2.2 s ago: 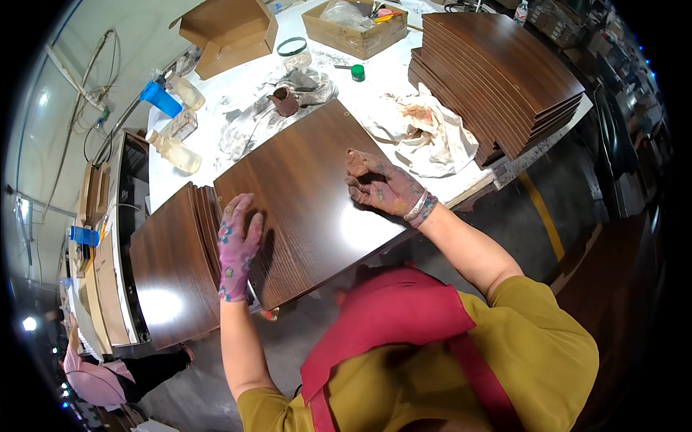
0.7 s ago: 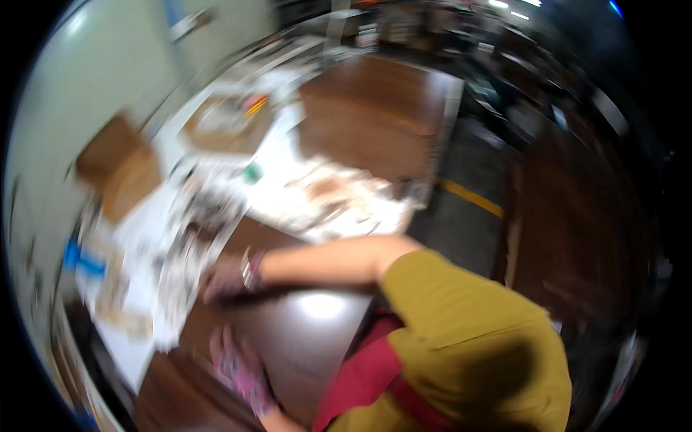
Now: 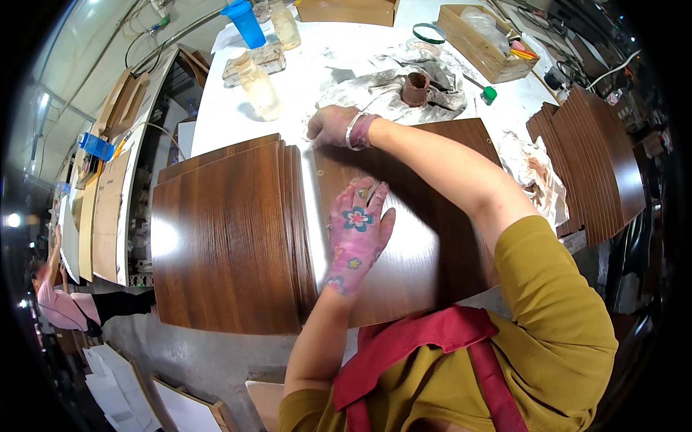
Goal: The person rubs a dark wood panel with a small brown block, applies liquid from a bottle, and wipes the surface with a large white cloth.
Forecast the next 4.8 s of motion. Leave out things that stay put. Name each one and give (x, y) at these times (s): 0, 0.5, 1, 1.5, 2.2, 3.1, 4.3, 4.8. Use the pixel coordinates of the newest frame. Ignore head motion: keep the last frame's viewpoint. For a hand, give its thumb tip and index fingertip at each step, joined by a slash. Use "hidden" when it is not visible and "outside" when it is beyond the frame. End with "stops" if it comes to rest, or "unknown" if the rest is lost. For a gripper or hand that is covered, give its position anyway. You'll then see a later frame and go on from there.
small brown block: hidden hidden (470, 110) (472, 127) (515, 224) (490, 288) (420, 284) hidden
left hand: (387, 212)/(381, 188) (382, 212)/(380, 187) (376, 210)/(377, 185) (421, 202)/(426, 178) (419, 197)/(423, 173) (391, 207)/(400, 184) (421, 237)/(423, 208) (455, 264)/(448, 230)
right hand: (315, 146)/(314, 137) (365, 136)/(361, 130) (476, 119)/(470, 113) (475, 130)/(472, 123) (517, 232)/(515, 227) (495, 289)/(502, 285) (411, 298)/(412, 285) (332, 303)/(329, 292)

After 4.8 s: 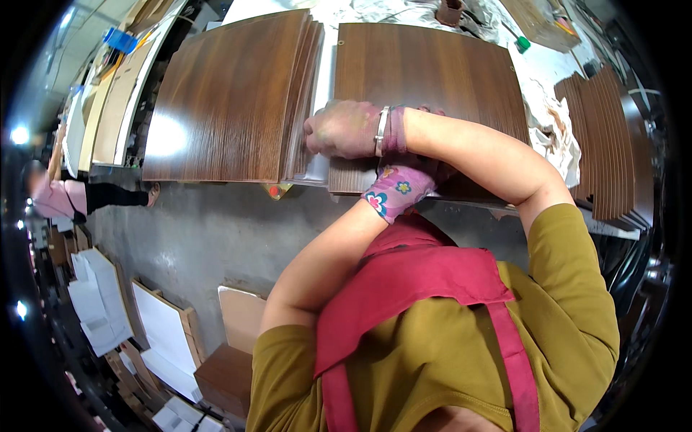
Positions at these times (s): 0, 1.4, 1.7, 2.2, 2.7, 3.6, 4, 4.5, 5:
dark wood panel: (427, 97) (427, 97) (427, 97) (427, 97) (427, 97) (438, 149) (434, 121) (434, 103) (426, 111)
small brown block: hidden (506, 51) (506, 111) (454, 151) (466, 133) (587, 193) (574, 156) (535, 163) (533, 148)
left hand: (458, 166)/(457, 126) (413, 134)/(423, 112) (355, 112)/(352, 85) (389, 68)/(390, 44) (411, 33)/(410, 19) (345, 248)/(397, 161) (402, 199)/(433, 176) (501, 165)/(517, 140) (500, 137)/(514, 117)
right hand: (321, 164)/(321, 155) (504, 56)/(498, 48) (523, 122)/(509, 105) (452, 154)/(451, 147) (460, 137)/(463, 128) (584, 200)/(585, 185) (582, 170)/(575, 154) (545, 174)/(539, 159) (539, 157)/(536, 145)

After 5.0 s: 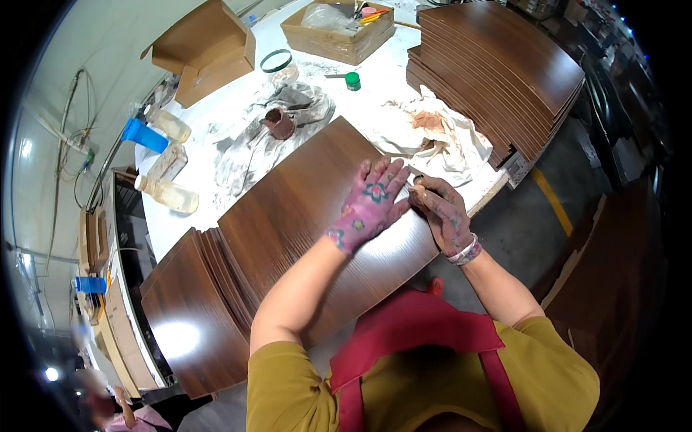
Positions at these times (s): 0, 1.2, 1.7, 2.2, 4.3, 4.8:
small brown block: (416, 191) (418, 197) (388, 182) (220, 200) (333, 107) (339, 122)
left hand: (393, 195)/(390, 165) (264, 221)/(244, 209) (250, 226)/(236, 207) (319, 235)/(305, 206) (294, 245)/(288, 212) (294, 244)/(290, 211)
right hand: (426, 196)/(418, 183) (422, 199)/(415, 187) (400, 187)/(392, 177) (225, 204)/(224, 197) (336, 112)/(336, 107) (342, 125)/(343, 122)

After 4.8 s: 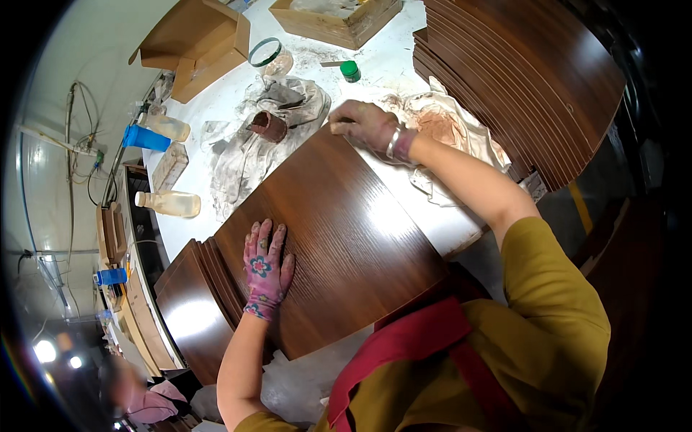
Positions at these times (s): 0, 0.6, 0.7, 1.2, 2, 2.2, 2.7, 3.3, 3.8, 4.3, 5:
small brown block: (332, 125) hidden hidden hidden (345, 133) (327, 110) (324, 105) (328, 108) (349, 148) (393, 192) (447, 291)
right hand: (335, 129)/(337, 124) (298, 133)/(297, 132) (276, 149)/(272, 145) (339, 102)/(340, 101) (341, 133)/(341, 126) (327, 113)/(328, 108) (329, 110)/(327, 105) (329, 114)/(330, 110) (352, 149)/(350, 149) (394, 199)/(395, 193) (454, 294)/(451, 287)

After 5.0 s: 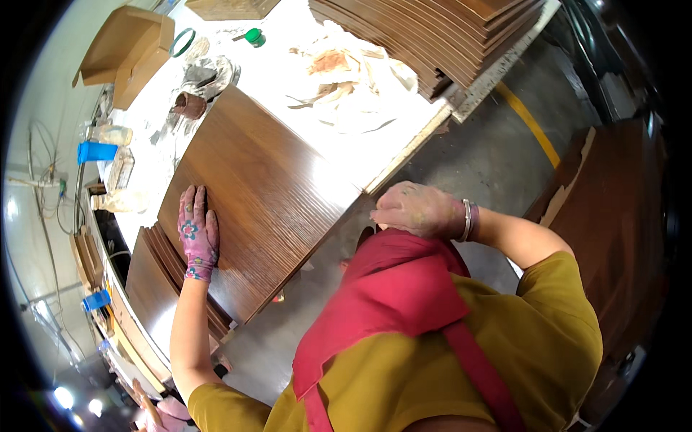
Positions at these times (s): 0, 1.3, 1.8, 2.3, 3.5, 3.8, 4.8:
small brown block: (375, 219) (252, 308) (233, 253) (229, 321) (158, 183) (234, 87) (164, 224)
left hand: (207, 212)/(201, 187) (213, 195)/(204, 179) (216, 194)/(206, 177) (268, 213)/(249, 195) (267, 216)/(244, 199) (237, 292)/(208, 281) (250, 267)/(215, 261)
right hand: (385, 222)/(378, 215) (256, 310)/(258, 306) (234, 261)/(235, 243) (247, 319)/(243, 317) (161, 182)/(155, 179) (234, 89)/(235, 81) (170, 224)/(171, 223)

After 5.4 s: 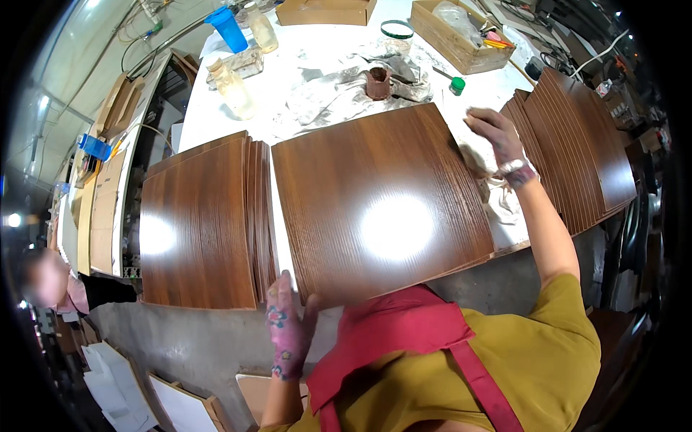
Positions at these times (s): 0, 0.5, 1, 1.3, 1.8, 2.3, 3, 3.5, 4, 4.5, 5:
dark wood panel: (378, 200) (383, 202) (375, 205) (255, 234) (196, 238) (205, 227) (194, 230) stops
small brown block: (468, 118) (478, 206) (498, 192) (390, 220) (238, 250) (190, 203) (154, 166) (209, 138) (398, 119) (499, 182) (494, 190)
left hand: (312, 300)/(285, 273) (299, 317)/(301, 294) (324, 301)/(305, 273) (190, 324)/(187, 295) (143, 265)/(131, 253) (154, 245)/(143, 231) (154, 243)/(143, 229) (156, 240)/(143, 227) (150, 227)/(154, 214) (294, 209)/(285, 195) (389, 219)/(394, 193)
right hand: (473, 122)/(467, 114) (486, 202)/(479, 198) (505, 192)/(496, 185) (401, 220)/(389, 204) (241, 256)/(238, 241) (188, 208)/(193, 194) (156, 168)/(158, 165) (209, 141)/(213, 135) (398, 122)/(399, 116) (510, 191)/(502, 182) (502, 193)/(498, 176)

